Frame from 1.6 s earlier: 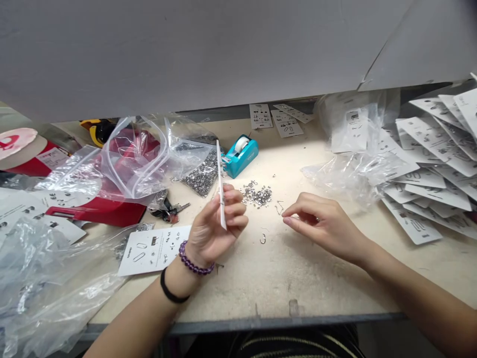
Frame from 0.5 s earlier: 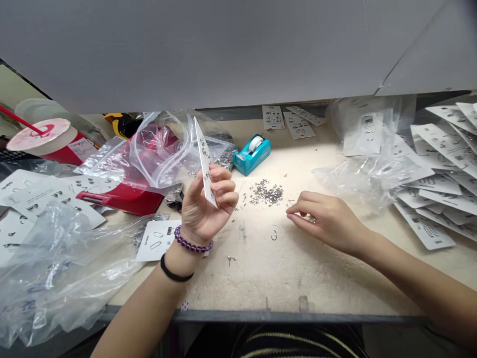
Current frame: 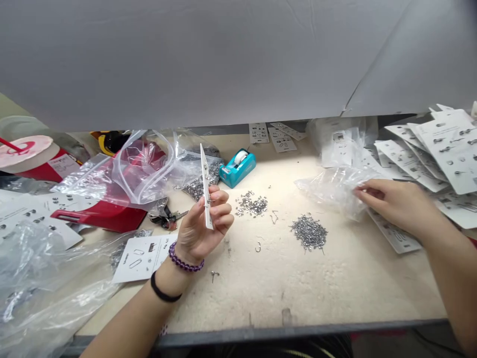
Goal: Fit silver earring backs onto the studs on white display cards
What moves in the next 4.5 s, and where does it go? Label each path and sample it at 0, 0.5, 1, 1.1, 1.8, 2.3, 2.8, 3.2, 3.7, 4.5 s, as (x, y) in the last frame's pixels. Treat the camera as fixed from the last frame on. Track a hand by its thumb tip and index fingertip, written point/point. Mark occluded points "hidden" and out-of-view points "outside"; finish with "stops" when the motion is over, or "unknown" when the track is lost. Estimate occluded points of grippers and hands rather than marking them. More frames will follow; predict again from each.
white earring display card: (206, 187) (219, 191) (223, 193) (224, 193) (262, 196) (262, 203) (268, 209) (275, 217) (277, 218) (279, 221)
left hand: (206, 203)/(211, 191) (220, 207)/(222, 195) (224, 207)/(225, 195) (225, 207)/(225, 196) (263, 207)/(264, 198) (261, 218)/(264, 206) (267, 222)/(271, 212) (280, 227)/(279, 220) (283, 228)/(280, 222) (290, 231)/(286, 223)
right hand: (355, 195)/(355, 198) (335, 189)/(340, 198) (342, 182)/(344, 194) (343, 182)/(343, 192) (343, 186)/(346, 199) (340, 193)/(339, 195) (352, 199)/(342, 197) (293, 230)/(284, 229) (294, 235)/(288, 240) (296, 234)/(287, 241)

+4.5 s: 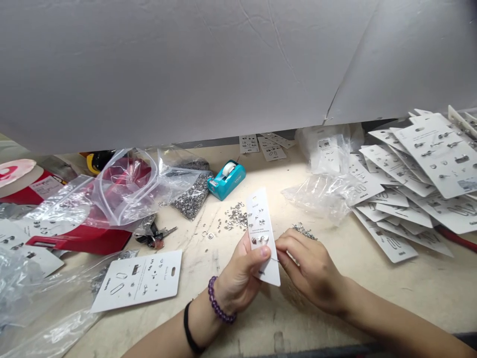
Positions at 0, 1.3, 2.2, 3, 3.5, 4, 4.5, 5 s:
white earring display card: (262, 237) (264, 238) (268, 238) (260, 251) (259, 252) (271, 259) (265, 263) (265, 258)
left hand: (273, 248)/(270, 239) (271, 248)/(274, 235) (267, 250)/(267, 233) (272, 262)/(269, 246) (270, 262)/(268, 247) (274, 266)/(271, 253) (271, 263)/(268, 253) (273, 262)/(271, 253)
right hand: (280, 250)/(272, 258) (276, 252)/(271, 257) (296, 253)/(295, 268) (278, 263)/(277, 265) stops

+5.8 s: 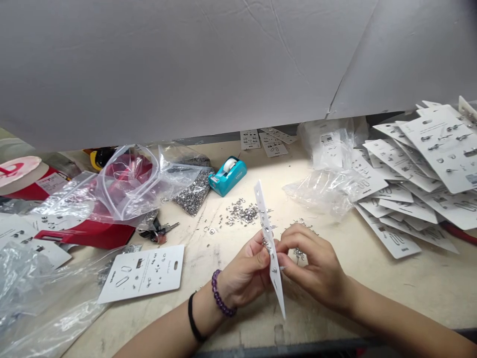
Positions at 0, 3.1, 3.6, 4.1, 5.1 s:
white earring display card: (270, 249) (445, 117) stops
white earring display card: (143, 272) (143, 272) (148, 269) (172, 207) (270, 209)
left hand: (276, 259)/(272, 245) (198, 230)/(203, 220) (156, 279)/(173, 242) (154, 212)/(160, 186) (250, 218)/(259, 210)
right hand: (281, 251)/(278, 257) (344, 196)/(339, 201) (329, 200)/(335, 209) unknown

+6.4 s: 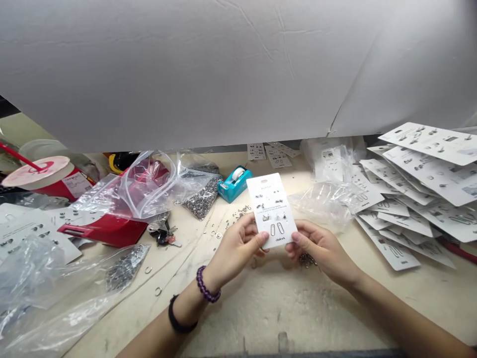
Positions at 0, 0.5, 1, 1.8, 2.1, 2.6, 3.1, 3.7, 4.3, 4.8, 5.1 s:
white earring display card: (271, 211) (213, 172) (236, 184) (247, 193) (252, 197) (258, 203) (261, 202) (265, 208) (263, 205) (260, 207) (253, 210)
left hand: (267, 228)/(263, 208) (224, 201)/(217, 187) (242, 212)/(237, 195) (247, 215)/(244, 201) (250, 220)/(247, 203) (254, 226)/(253, 210) (257, 229)/(255, 212) (261, 231)/(260, 215) (259, 230)/(258, 214) (264, 232)/(256, 215) (269, 233)/(252, 213)
right hand: (292, 231)/(284, 226) (296, 228)/(288, 224) (274, 225)/(276, 231) (293, 217)/(284, 214) (290, 219)/(286, 214) (286, 222)/(280, 217) (288, 224)/(282, 207) (289, 226)/(287, 207) (288, 223)/(284, 204) (277, 227)/(274, 219) (270, 235)/(266, 226)

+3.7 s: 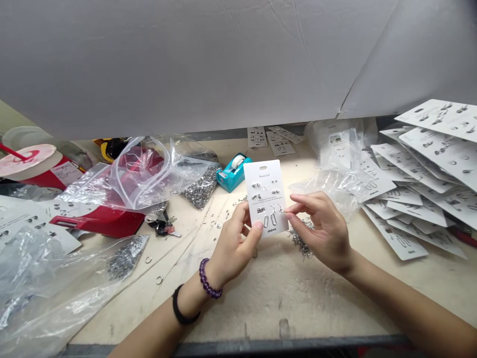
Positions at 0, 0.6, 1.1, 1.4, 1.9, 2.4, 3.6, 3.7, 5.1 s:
white earring display card: (266, 198) (264, 195) (262, 196) (254, 200) (234, 193) (219, 187) (224, 190) (224, 191) (241, 203)
left hand: (261, 223)/(261, 205) (260, 222)/(259, 204) (265, 223)/(257, 205) (271, 225)/(252, 203) (253, 211)/(247, 197) (225, 203)/(225, 195) (231, 205)/(231, 197) (231, 205)/(231, 196) (250, 217)/(253, 214)
right hand: (292, 217)/(291, 196) (291, 213)/(287, 194) (279, 218)/(276, 210) (272, 227)/(267, 217) (279, 214)/(270, 208) (263, 212)/(259, 211) (263, 197)/(262, 204) (265, 197)/(263, 203) (258, 215)/(255, 218)

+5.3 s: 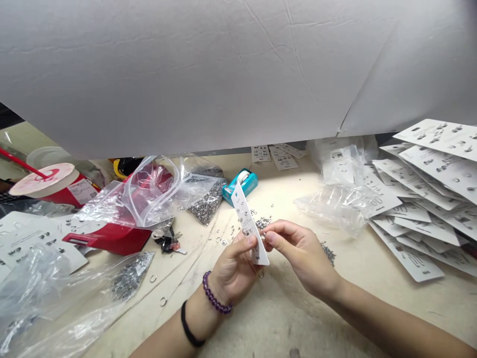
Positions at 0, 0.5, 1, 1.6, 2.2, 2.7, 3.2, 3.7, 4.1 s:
white earring display card: (250, 222) (248, 224) (248, 226) (255, 233) (220, 195) (247, 204) (274, 213) (271, 210) (245, 198)
left hand: (260, 237)/(258, 230) (258, 239)/(256, 232) (257, 242)/(255, 233) (262, 249)/(260, 233) (241, 214)/(226, 195) (246, 224)/(243, 205) (273, 244)/(272, 215) (267, 234)/(266, 212) (245, 216)/(242, 203)
right hand: (265, 234)/(262, 237) (262, 236)/(259, 238) (260, 240)/(257, 240) (265, 250)/(265, 255) (289, 229)/(285, 234) (284, 240)/(284, 246) (273, 240)/(268, 243) (287, 227)/(285, 229) (283, 221)/(279, 223)

